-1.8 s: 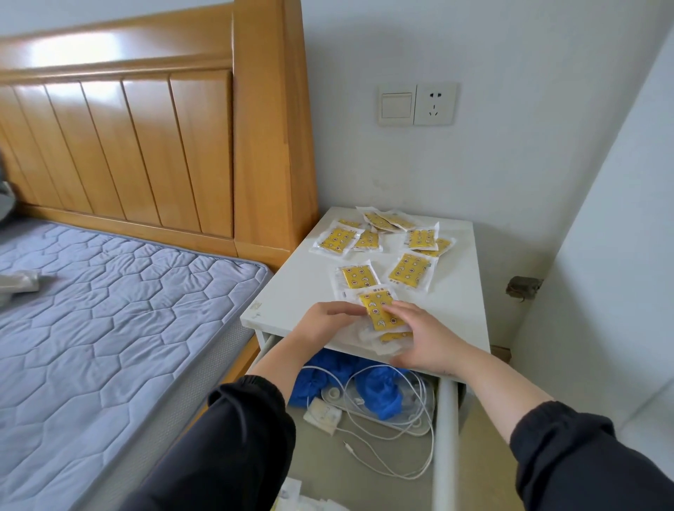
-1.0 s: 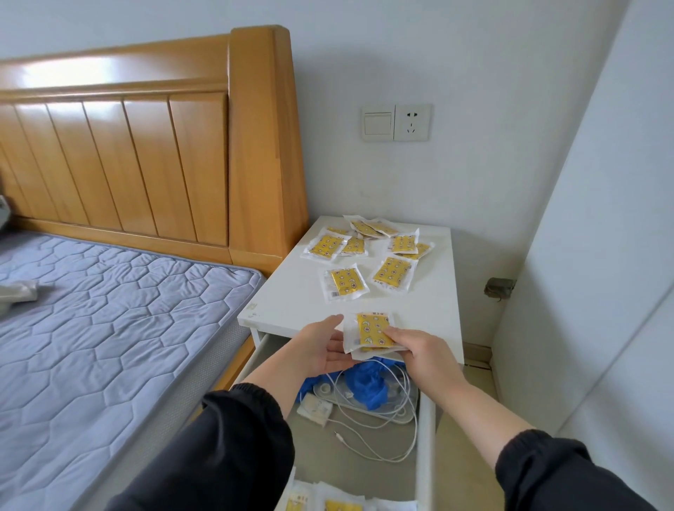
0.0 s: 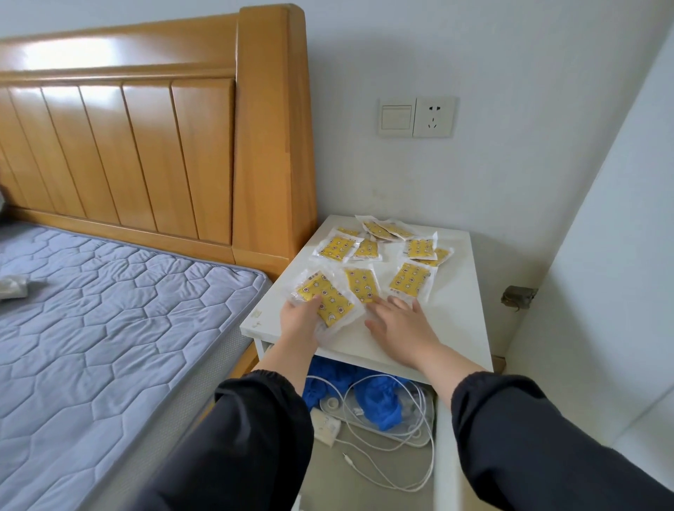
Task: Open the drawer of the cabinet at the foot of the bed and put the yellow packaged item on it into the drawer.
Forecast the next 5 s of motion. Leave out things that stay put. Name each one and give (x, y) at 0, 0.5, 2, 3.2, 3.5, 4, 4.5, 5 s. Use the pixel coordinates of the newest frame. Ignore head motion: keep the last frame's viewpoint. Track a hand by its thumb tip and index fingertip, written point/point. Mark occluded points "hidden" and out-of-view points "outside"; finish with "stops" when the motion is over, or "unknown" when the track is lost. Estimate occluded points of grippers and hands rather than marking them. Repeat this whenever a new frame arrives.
stack of yellow packets: (324, 299) (333, 302) (334, 306) (355, 354) (323, 415) (295, 441) (282, 430) (289, 434)
pair of yellow packets: (383, 281) (399, 300) (392, 306) (402, 354) (378, 415) (357, 510) outside outside
left hand: (319, 296)/(313, 293) (326, 296)/(317, 292) (327, 300)/(321, 288) (353, 354)/(349, 339) (315, 416)/(318, 397) (282, 435)/(291, 426) (269, 428)/(283, 418) (272, 436)/(276, 422)
right hand: (369, 315)/(369, 310) (410, 280)/(434, 284) (388, 305)/(408, 306) (405, 360)/(406, 342) (383, 417)/(380, 392) (365, 483)/(356, 484) outside outside

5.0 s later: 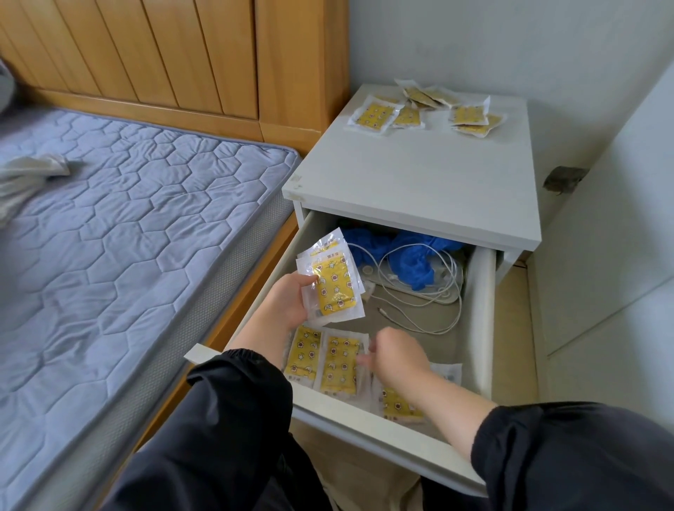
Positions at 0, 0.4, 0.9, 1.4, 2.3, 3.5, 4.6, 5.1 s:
stack of yellow packets: (334, 283) (360, 331) (385, 322) (429, 398) (427, 407) hidden hidden hidden
bunch of yellow packets: (472, 118) (472, 118) (472, 118) (472, 118) (472, 118) (472, 118) (479, 125) (489, 157)
bunch of yellow packets: (375, 116) (375, 116) (375, 116) (375, 116) (375, 116) (375, 116) (377, 120) (374, 151)
small stack of yellow packets: (408, 117) (408, 117) (408, 117) (408, 117) (408, 117) (408, 117) (408, 117) (413, 144)
pair of yellow packets: (440, 97) (440, 97) (440, 97) (440, 97) (440, 97) (440, 97) (440, 97) (447, 124)
left hand: (320, 283)/(321, 275) (360, 308)/(366, 300) (367, 293)/(369, 302) (359, 366)/(359, 339) (361, 361)/(363, 336) (409, 159)/(397, 126) (408, 141)/(407, 124) (410, 175)/(410, 155)
right hand: (358, 353)/(376, 363) (378, 298)/(386, 272) (397, 307)/(403, 297) (436, 358)/(439, 358) (386, 365)/(403, 350) (463, 154)/(477, 130) (424, 121)/(424, 111) (434, 154)/(428, 143)

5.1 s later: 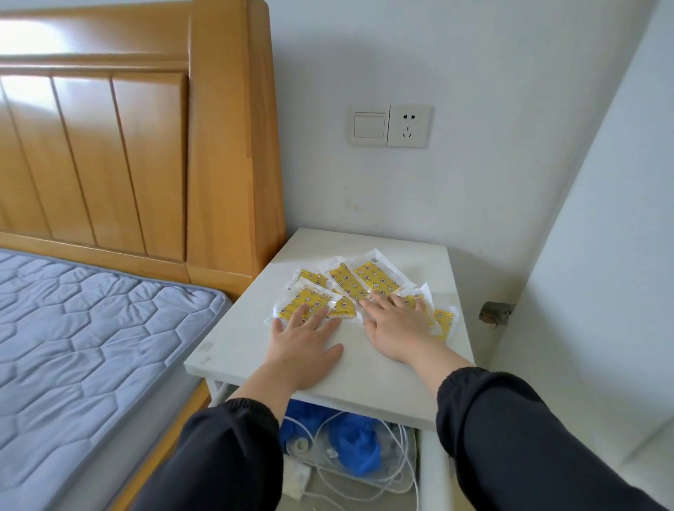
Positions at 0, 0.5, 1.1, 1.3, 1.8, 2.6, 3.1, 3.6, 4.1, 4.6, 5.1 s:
bunch of yellow packets: (421, 310) (436, 352) (413, 346) (418, 349) (444, 348) (421, 334) (418, 334) (419, 335) (418, 335) (418, 337) (410, 401)
bunch of yellow packets: (303, 306) (290, 341) (288, 342) (289, 343) (289, 338) (296, 336) (285, 332) (276, 328) (261, 324) (263, 321) (312, 353)
small stack of yellow packets: (343, 299) (338, 332) stops
pair of yellow packets: (376, 277) (360, 293) stops
left hand: (341, 339)/(340, 312) (335, 387)/(333, 348) (344, 416)/(332, 350) (341, 419)/(333, 350) (335, 382)/(331, 347) (319, 337)/(287, 286) (304, 336)/(276, 291) (293, 324)/(270, 303) (284, 324)/(252, 315) (272, 318)/(266, 311) (324, 349)/(320, 337)
right hand: (365, 312)/(360, 296) (370, 350)/(363, 320) (409, 336)/(463, 324) (411, 343)/(460, 327) (437, 357)/(444, 349) (421, 329)/(413, 324) (418, 331)/(411, 323) (417, 330)/(410, 322) (418, 329)/(410, 322) (415, 332)/(409, 324) (405, 406)/(386, 390)

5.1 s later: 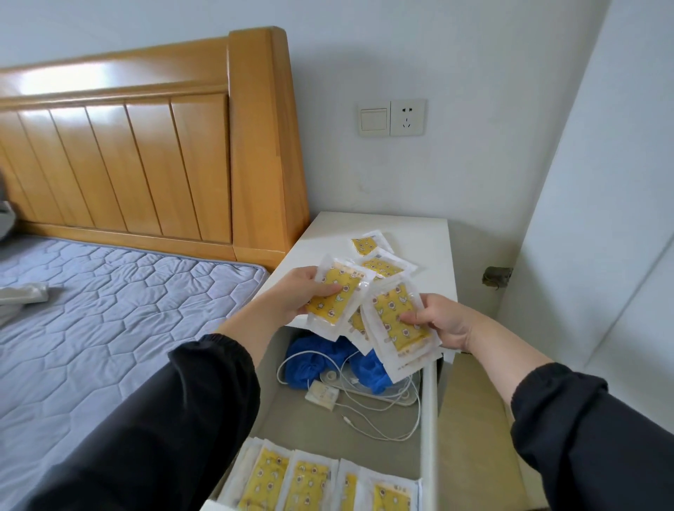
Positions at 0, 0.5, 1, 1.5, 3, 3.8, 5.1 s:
bunch of yellow packets: (400, 317) (434, 289) (402, 329) (387, 384) (245, 470) (263, 485) (263, 485)
bunch of yellow packets: (334, 294) (329, 327) (349, 321) (316, 379) (271, 383) (305, 437) (315, 506)
left hand: (342, 286)/(339, 281) (316, 326)/(322, 320) (348, 312)/(344, 307) (315, 367)/(321, 369) (275, 368)/(269, 360) (321, 424)/(321, 419) (292, 463)/(305, 452)
right hand: (396, 319)/(385, 312) (435, 298)/(414, 280) (399, 329)/(389, 321) (389, 382)/(376, 372) (238, 510)/(275, 510) (326, 416)/(325, 414) (308, 483)/(328, 462)

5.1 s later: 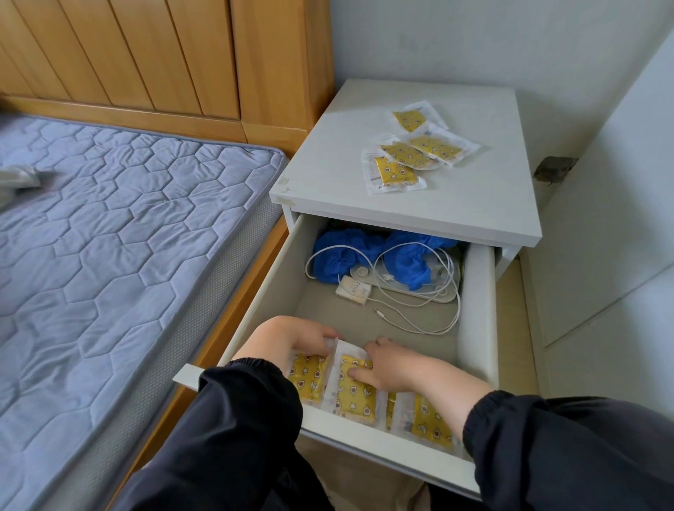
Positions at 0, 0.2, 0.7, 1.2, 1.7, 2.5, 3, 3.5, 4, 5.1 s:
small stack of yellow packets: (399, 166) (399, 166) (399, 166) (399, 166) (399, 166) (398, 165) (399, 171) (399, 172) (399, 172) (384, 166)
left hand: (329, 350)/(340, 341) (348, 336)/(338, 340) (343, 341)/(341, 332) (365, 268)/(375, 263) (366, 182)/(371, 163) (363, 173)/(350, 141) (358, 184)/(370, 164) (361, 187)/(377, 162) (373, 183)/(386, 170) (361, 169)/(367, 168)
right hand: (348, 368)/(363, 350) (341, 368)/(359, 345) (360, 340)/(376, 340) (398, 267)/(408, 284) (457, 188)/(470, 163) (403, 194)/(413, 155) (394, 184)/(404, 152) (402, 185)/(405, 160) (409, 187)/(405, 169) (438, 149)/(442, 130)

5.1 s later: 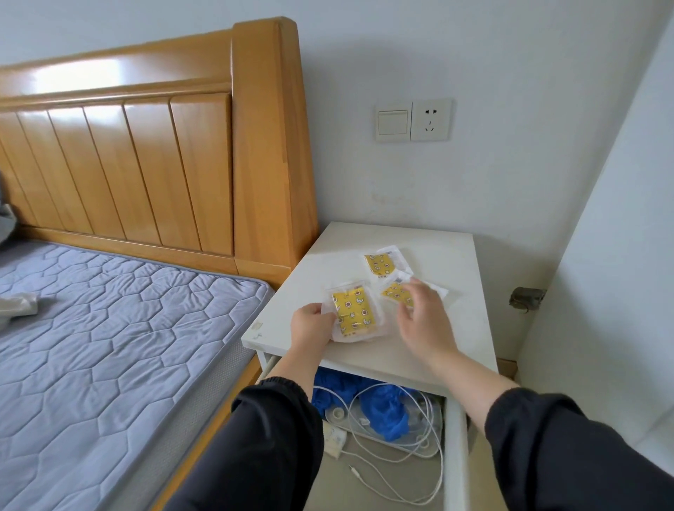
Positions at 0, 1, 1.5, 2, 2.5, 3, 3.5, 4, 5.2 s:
small stack of yellow packets: (353, 311) (330, 287) (333, 286) (329, 286) (352, 323) (296, 427) (264, 415) (260, 413) outside
pair of yellow packets: (395, 284) (384, 257) (388, 266) (381, 271) (401, 306) (388, 401) outside outside outside
left hand: (330, 316)/(336, 314) (302, 281)/(311, 287) (303, 281)/(312, 288) (301, 280)/(310, 285) (318, 315)/(327, 321) (264, 423)/(273, 425) (232, 421)/(240, 418) (229, 421)/(239, 418) (323, 493)/(332, 498)
right hand: (398, 302)/(401, 283) (384, 257)/(394, 254) (374, 270)/(393, 266) (372, 280)/(382, 271) (387, 309)/(391, 306) (381, 404)/(380, 402) outside outside (380, 509)/(383, 500)

